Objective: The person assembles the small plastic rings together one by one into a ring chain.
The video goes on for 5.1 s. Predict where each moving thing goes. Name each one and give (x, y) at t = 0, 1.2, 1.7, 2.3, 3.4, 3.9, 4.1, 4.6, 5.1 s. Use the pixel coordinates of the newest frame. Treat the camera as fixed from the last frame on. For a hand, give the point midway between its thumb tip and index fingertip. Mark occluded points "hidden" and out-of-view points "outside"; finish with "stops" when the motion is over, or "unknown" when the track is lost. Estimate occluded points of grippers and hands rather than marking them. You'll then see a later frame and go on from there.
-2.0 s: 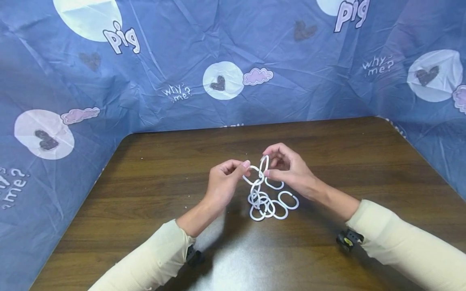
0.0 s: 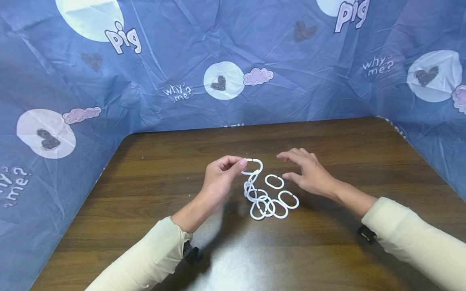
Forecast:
white plastic C-ring: (274, 182) (275, 182) (277, 181) (279, 175) (283, 143) (274, 145) (270, 151) (262, 157) (259, 164)
right hand: (275, 166) (270, 181) (267, 181) (270, 174) (280, 139) (272, 142) (268, 146) (261, 153) (257, 159)

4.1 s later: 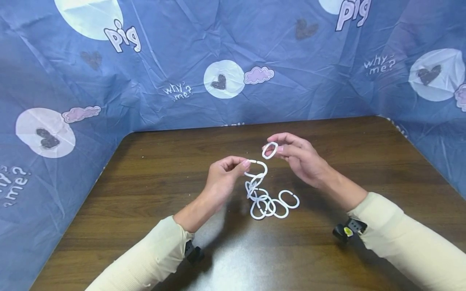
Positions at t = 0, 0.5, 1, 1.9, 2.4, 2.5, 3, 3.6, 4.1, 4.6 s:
white plastic C-ring: (270, 150) (263, 157) (259, 163) (256, 159) (252, 163) (252, 164) (250, 165) stops
right hand: (268, 145) (262, 152) (257, 159) (254, 161) (255, 169) (257, 169) (276, 173) (280, 194) (279, 198) (278, 199)

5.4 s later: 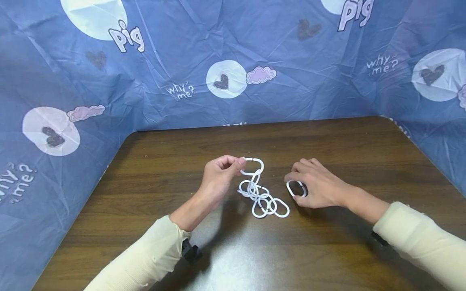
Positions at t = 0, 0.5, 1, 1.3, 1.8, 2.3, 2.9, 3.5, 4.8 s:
white plastic C-ring: (296, 188) (292, 167) (279, 154) (267, 153) (261, 156) (261, 160) (264, 151) (260, 152) (252, 159)
left hand: (242, 162) (243, 162) (247, 164) (248, 165) (249, 165) (249, 165) (249, 167) (252, 164) (241, 160)
right hand: (284, 187) (283, 163) (272, 149) (262, 147) (257, 151) (258, 154) (260, 147) (255, 150) (266, 160)

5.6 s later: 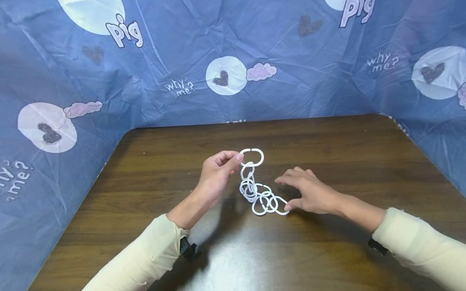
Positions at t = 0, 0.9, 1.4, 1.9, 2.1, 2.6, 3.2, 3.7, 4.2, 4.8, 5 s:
white plastic C-ring: (251, 157) (253, 158) (253, 157) (251, 158) (252, 158) (253, 158) (254, 159) (257, 161) (260, 165) stops
white plastic C-ring: (280, 205) (284, 205) (286, 204) (288, 207) (289, 207) (292, 201) (292, 161) (283, 149) (270, 154) (272, 160) (276, 159)
left hand: (240, 157) (241, 156) (241, 156) (239, 157) (240, 157) (241, 157) (243, 158) (245, 160) (248, 163) stops
right hand: (275, 193) (274, 204) (277, 201) (279, 205) (280, 206) (282, 198) (283, 161) (273, 149) (262, 154) (263, 161) (268, 159)

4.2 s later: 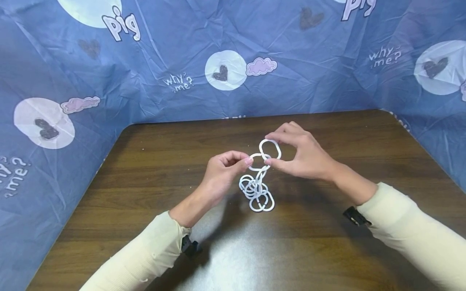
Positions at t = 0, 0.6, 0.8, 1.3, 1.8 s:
white plastic ring chain: (256, 186) (256, 186) (256, 185) (258, 185) (265, 183)
white plastic C-ring: (260, 162) (261, 162) (261, 163) (269, 160) (286, 151)
white plastic C-ring: (270, 150) (272, 157) (276, 156) (280, 144) (295, 136)
right hand: (262, 150) (263, 158) (268, 156) (271, 146) (286, 137)

